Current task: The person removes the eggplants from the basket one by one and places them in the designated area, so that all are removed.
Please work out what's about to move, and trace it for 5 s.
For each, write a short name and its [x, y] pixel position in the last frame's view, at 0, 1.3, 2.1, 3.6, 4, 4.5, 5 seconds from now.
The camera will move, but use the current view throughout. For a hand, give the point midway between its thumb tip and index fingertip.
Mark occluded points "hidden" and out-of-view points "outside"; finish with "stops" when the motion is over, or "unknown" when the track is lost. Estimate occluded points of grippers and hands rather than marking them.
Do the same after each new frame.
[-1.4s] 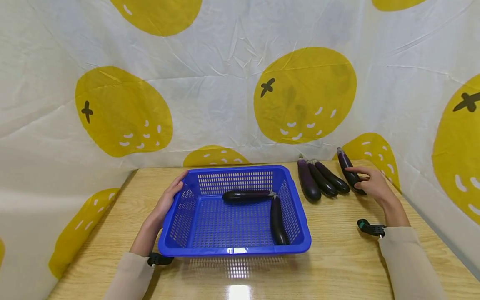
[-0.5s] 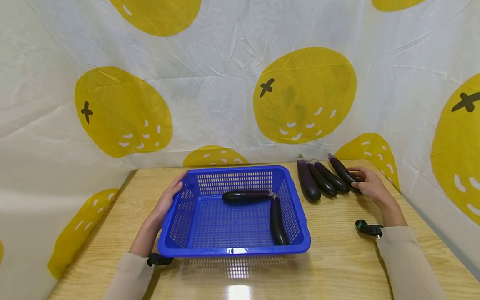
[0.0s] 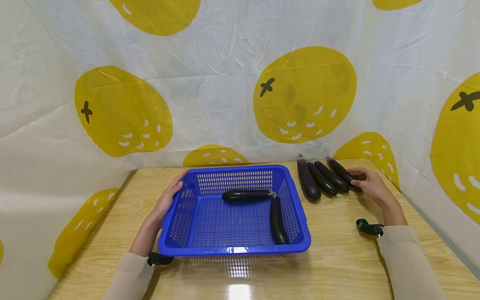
right hand: [355, 176] [356, 180] [357, 173] [267, 164] [240, 185] [234, 197] [235, 204]

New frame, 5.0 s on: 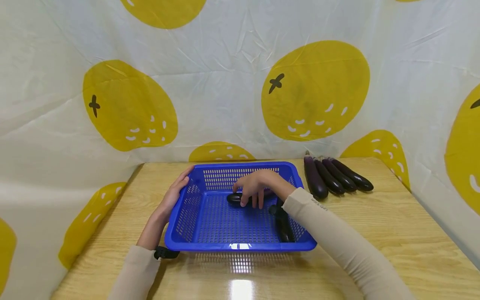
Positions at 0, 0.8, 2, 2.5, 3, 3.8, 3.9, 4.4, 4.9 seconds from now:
dark purple eggplant: [250, 197] [237, 212] [237, 210] [239, 206] [240, 202] [241, 200] [241, 199] [241, 193] [246, 185]
right hand: [241, 200] [238, 226] [237, 215] [241, 211] [245, 209] [247, 208] [247, 207] [247, 200] [251, 192]

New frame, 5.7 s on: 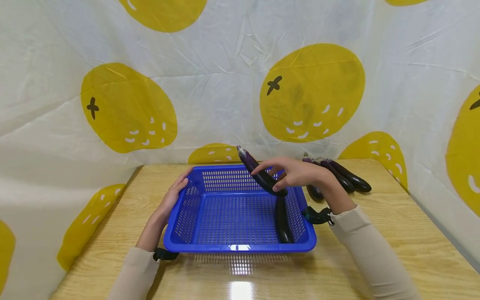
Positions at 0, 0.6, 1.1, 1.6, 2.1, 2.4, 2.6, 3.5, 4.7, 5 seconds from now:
dark purple eggplant: [262, 175] [282, 170] [296, 165] [307, 166] [322, 165] [335, 159] [340, 157] [363, 157] [368, 172] [366, 173]
right hand: [268, 183] [288, 177] [304, 174] [315, 173] [329, 168] [342, 163] [347, 162] [372, 160] [380, 176] [380, 176]

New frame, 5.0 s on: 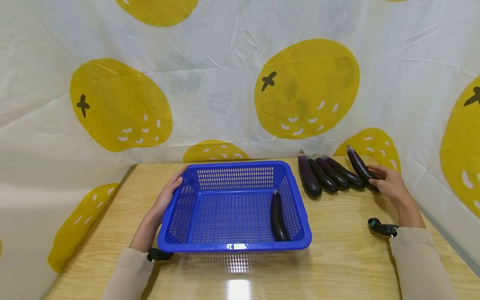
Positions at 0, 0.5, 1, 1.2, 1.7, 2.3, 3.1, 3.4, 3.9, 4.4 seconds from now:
right hand: [375, 172] [373, 172] [371, 172] [373, 172] [375, 176] [375, 176] [375, 171] [371, 163] [356, 152] [329, 155]

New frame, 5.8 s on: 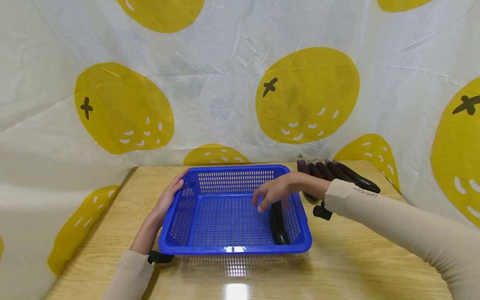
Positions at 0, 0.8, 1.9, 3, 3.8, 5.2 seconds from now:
dark purple eggplant: [277, 221] [265, 223] [256, 222] [246, 218] [240, 209] [244, 188]
right hand: [261, 211] [243, 214] [246, 219] [243, 223] [237, 213] [241, 188]

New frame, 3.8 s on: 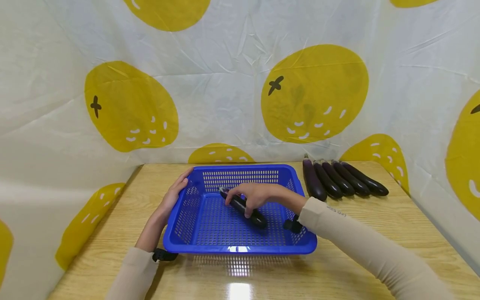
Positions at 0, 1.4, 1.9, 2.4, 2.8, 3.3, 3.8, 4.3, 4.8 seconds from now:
dark purple eggplant: [245, 208] [249, 187] [266, 181] [289, 176] [301, 179] [319, 181] [330, 187] [334, 196] [336, 203]
right hand: [242, 212] [247, 186] [265, 177] [291, 170] [305, 172] [322, 171] [333, 175] [336, 185] [340, 192]

